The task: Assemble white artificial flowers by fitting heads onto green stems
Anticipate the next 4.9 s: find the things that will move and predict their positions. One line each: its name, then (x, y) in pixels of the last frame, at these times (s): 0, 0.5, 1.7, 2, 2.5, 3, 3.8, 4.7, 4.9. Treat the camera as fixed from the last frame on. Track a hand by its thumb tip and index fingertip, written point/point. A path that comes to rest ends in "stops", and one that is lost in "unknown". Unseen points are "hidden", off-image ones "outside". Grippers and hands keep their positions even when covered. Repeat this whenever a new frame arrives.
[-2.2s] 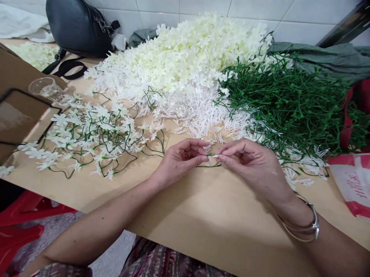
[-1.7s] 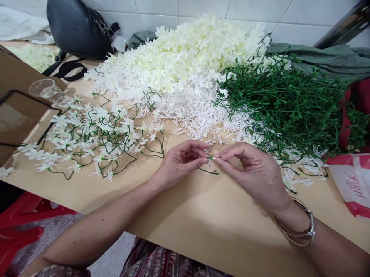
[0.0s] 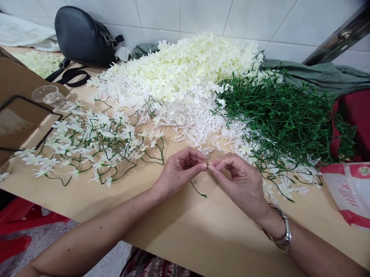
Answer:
white flower head: hidden hidden hidden hidden hidden (204, 111) (219, 150) (215, 151) (215, 152)
left hand: (211, 167)/(205, 162) (215, 167)/(209, 168) (195, 118)/(201, 108) (202, 97)/(197, 75) (217, 112)/(215, 103) (209, 109)/(211, 107) (219, 154)/(211, 146) (220, 154)/(209, 150) (216, 148)/(211, 146)
right hand: (210, 168)/(216, 173) (214, 169)/(221, 171) (219, 157)/(220, 157) (219, 156)/(219, 158) (218, 156)/(218, 160) (219, 155)/(219, 159) (230, 152)/(240, 151) (231, 154)/(235, 153) (227, 155)/(232, 155)

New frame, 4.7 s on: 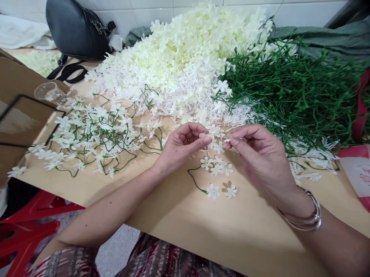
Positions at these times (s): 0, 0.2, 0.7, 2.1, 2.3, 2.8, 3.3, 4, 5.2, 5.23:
green plastic stem: (191, 173) (191, 173) (191, 173) (191, 173) (191, 173) (191, 173) (191, 173) (191, 173) (194, 144) (196, 147)
white flower head: (212, 138) (211, 139) (213, 135) (221, 143) (219, 142) (221, 145) (222, 145) (237, 137) (225, 168) (231, 158)
left hand: (216, 140)/(206, 137) (212, 134)/(208, 133) (213, 138)/(208, 133) (223, 144)/(216, 147) (223, 144)/(215, 145) (224, 144)/(216, 148) (225, 147)/(215, 150) (218, 143)/(211, 138) (211, 138)/(208, 134) (213, 139)/(209, 136)
right hand: (229, 140)/(234, 139) (225, 142)/(230, 141) (228, 137)/(234, 136) (223, 145)/(231, 145) (221, 147)/(233, 147) (220, 147)/(233, 147) (218, 149)/(233, 147) (236, 136)/(237, 137) (220, 172)/(221, 173) (226, 161)/(227, 163)

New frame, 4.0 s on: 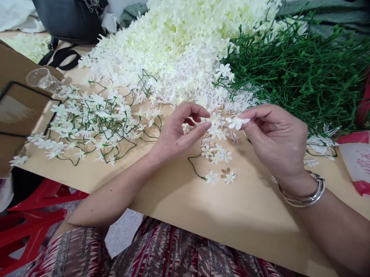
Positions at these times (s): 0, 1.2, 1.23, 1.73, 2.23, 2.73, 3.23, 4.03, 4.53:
green plastic stem: (191, 162) (193, 129) (194, 132) (201, 147) (206, 156) (209, 158) (208, 162) (204, 160) (204, 159)
white flower head: (236, 122) (224, 154) (230, 144) (223, 166) (236, 143) (230, 147) (230, 149) (226, 150) (229, 141)
left hand: (217, 128)/(210, 124) (210, 122)/(207, 120) (212, 124)/(208, 122) (218, 129)/(211, 132) (228, 141)/(219, 141) (232, 146)/(220, 146) (232, 149)/(220, 149) (232, 148)/(222, 151) (230, 141)/(219, 144)
right hand: (236, 121)/(237, 122) (219, 158)/(219, 159) (224, 147)/(226, 150) (222, 157)/(223, 163) (239, 142)/(239, 143) (231, 147)/(232, 149) (232, 149)/(229, 153) (227, 149)/(226, 151) (228, 146)/(230, 134)

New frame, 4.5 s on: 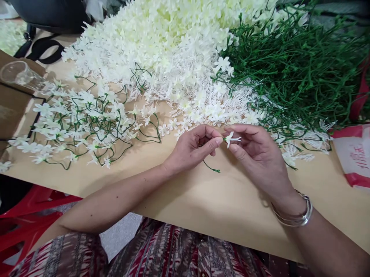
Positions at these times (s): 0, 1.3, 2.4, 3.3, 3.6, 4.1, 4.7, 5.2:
green plastic stem: (206, 160) (208, 161) (189, 158) stops
green plastic stem: hidden hidden (268, 128) (259, 129) (228, 144) (199, 133) (203, 139) (202, 152)
white flower head: (230, 139) (228, 143) (206, 147) stops
left hand: (232, 141)/(219, 142) (233, 144)/(218, 146) (199, 125)/(202, 122) (217, 137)/(216, 132) (225, 144)/(222, 143) (214, 126)/(210, 129) (229, 125)/(211, 131) (224, 145)/(214, 147)
right hand: (229, 145)/(230, 132) (227, 143)/(229, 142) (267, 123)/(260, 121) (252, 137)/(246, 132) (220, 160)/(215, 159) (208, 134)/(209, 140) (233, 135)/(239, 133) (243, 123)/(251, 120)

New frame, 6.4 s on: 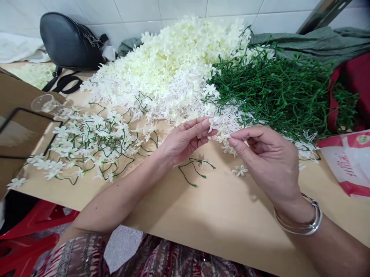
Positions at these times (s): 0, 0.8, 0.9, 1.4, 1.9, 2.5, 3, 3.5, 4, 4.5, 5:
white flower head: (213, 124) (226, 134) (226, 134) (206, 130) (210, 129) (213, 131) (222, 137) (227, 134) (227, 136) (226, 134) (241, 131)
left hand: (213, 122)/(210, 124) (236, 144)/(229, 128) (233, 140)/(227, 130) (229, 132)/(204, 137) (226, 132)/(214, 132) (227, 134)/(214, 134) (230, 139)/(227, 138) (228, 139)/(232, 136) (225, 140)/(230, 137) (226, 141)/(230, 134) (211, 164)/(217, 159)
right hand: (230, 139)/(231, 139) (229, 135)/(230, 138) (227, 135)/(229, 139) (225, 139)/(227, 128) (246, 126)/(250, 116) (227, 140)/(226, 141) (230, 140)/(222, 145) (229, 137)/(230, 134) (229, 136)/(230, 142) (225, 137)/(231, 139) (236, 131)/(249, 131)

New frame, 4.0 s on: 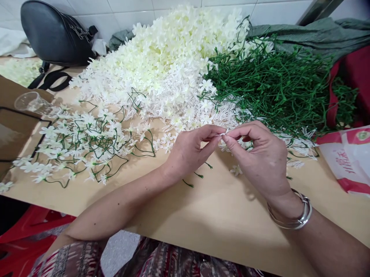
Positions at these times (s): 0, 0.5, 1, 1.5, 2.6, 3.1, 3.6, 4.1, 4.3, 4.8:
green plastic stem: (198, 168) (198, 168) (198, 168) (191, 157) (193, 162) (194, 161) (196, 161) (198, 161) stops
white flower head: (224, 135) (223, 133) (238, 129) (225, 143) (213, 150) (210, 148) (210, 148) (212, 146) (211, 148) (216, 144)
left hand: (222, 138)/(227, 135) (223, 140)/(227, 133) (208, 164)/(214, 158) (207, 148)/(209, 142) (208, 150)/(205, 152) (209, 150)/(203, 151) (209, 149)/(204, 151) (206, 149)/(206, 148) stops
right hand: (226, 135)/(227, 141) (222, 136)/(228, 138) (234, 129)/(247, 129) (222, 141)/(236, 139) (208, 151)/(224, 149) (204, 151)/(221, 151) (204, 151)/(219, 147) (209, 147)/(213, 145) (205, 148)/(212, 149) (219, 139)/(222, 136)

